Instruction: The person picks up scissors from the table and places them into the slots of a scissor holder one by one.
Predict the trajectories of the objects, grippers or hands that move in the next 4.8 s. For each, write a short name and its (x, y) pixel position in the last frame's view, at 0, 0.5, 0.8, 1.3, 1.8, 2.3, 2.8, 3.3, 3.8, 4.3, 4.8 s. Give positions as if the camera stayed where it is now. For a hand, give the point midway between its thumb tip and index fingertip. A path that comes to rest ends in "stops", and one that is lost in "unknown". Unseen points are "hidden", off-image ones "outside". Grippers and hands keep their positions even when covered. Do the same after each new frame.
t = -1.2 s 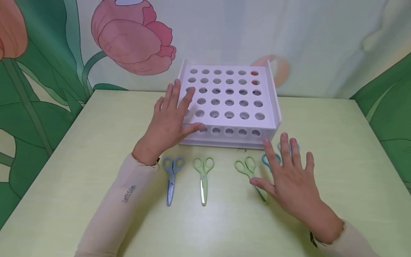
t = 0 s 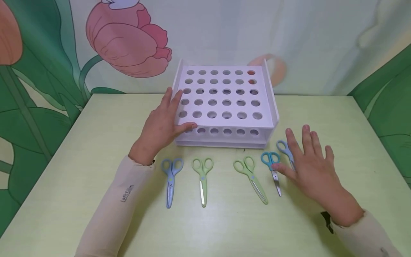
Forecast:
light blue scissors: (289, 155) (289, 155) (289, 155) (289, 155) (289, 155) (289, 155) (295, 159) (298, 159) (301, 155) (302, 148) (306, 140)
right hand: (275, 146) (282, 140) (286, 139) (286, 145) (285, 151) (287, 144) (292, 150) (298, 151) (300, 146) (302, 133) (305, 121)

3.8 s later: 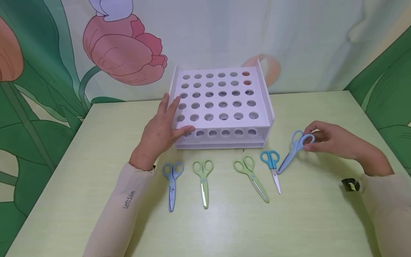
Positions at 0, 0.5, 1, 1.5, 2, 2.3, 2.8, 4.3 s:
light blue scissors: (296, 148) (298, 140) (301, 131) (296, 108) (283, 91) (269, 94) (261, 101) (254, 112)
right hand: (297, 142) (298, 129) (300, 117) (301, 97) (292, 81) (277, 86) (265, 92) (255, 105)

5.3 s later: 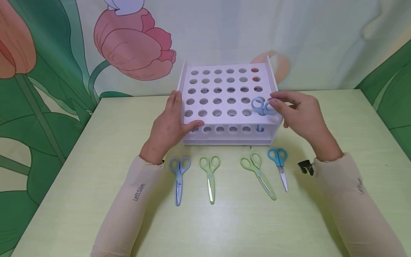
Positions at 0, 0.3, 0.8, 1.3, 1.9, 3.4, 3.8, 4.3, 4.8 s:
teal-handled scissors: (281, 166) (281, 166) (281, 166) (281, 166) (281, 166) (277, 169) (277, 168) (279, 161) (283, 156)
right hand: (266, 101) (280, 92) (289, 110) (281, 140) (276, 152) (276, 158) (278, 157) (281, 145) (281, 140)

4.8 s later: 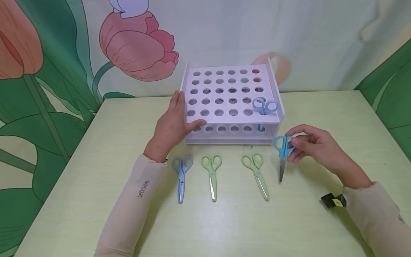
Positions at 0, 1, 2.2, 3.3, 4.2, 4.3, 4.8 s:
teal-handled scissors: (284, 155) (281, 148) (269, 126) (256, 107) (245, 100) (244, 100) (239, 104)
right hand: (282, 139) (280, 135) (272, 119) (263, 102) (251, 97) (250, 96) (243, 100)

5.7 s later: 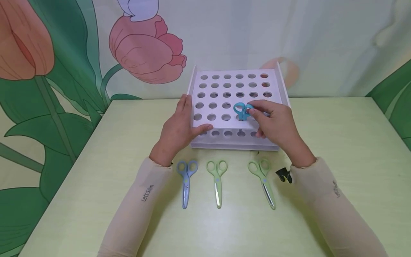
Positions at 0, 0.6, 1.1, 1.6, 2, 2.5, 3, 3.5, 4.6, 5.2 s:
right hand: (245, 111) (245, 111) (243, 113) (244, 112) (249, 111) (257, 119) (267, 135) (267, 150) (261, 163) (263, 166)

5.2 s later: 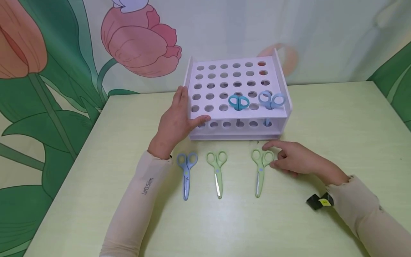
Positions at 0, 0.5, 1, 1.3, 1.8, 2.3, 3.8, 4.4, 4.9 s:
light green scissors: (261, 169) (259, 171) (260, 163) (262, 160) (262, 149) (258, 140) (245, 124) (241, 119) (237, 109)
right hand: (262, 156) (263, 162) (263, 153) (264, 145) (266, 133) (263, 129) (254, 113) (251, 107) (248, 98)

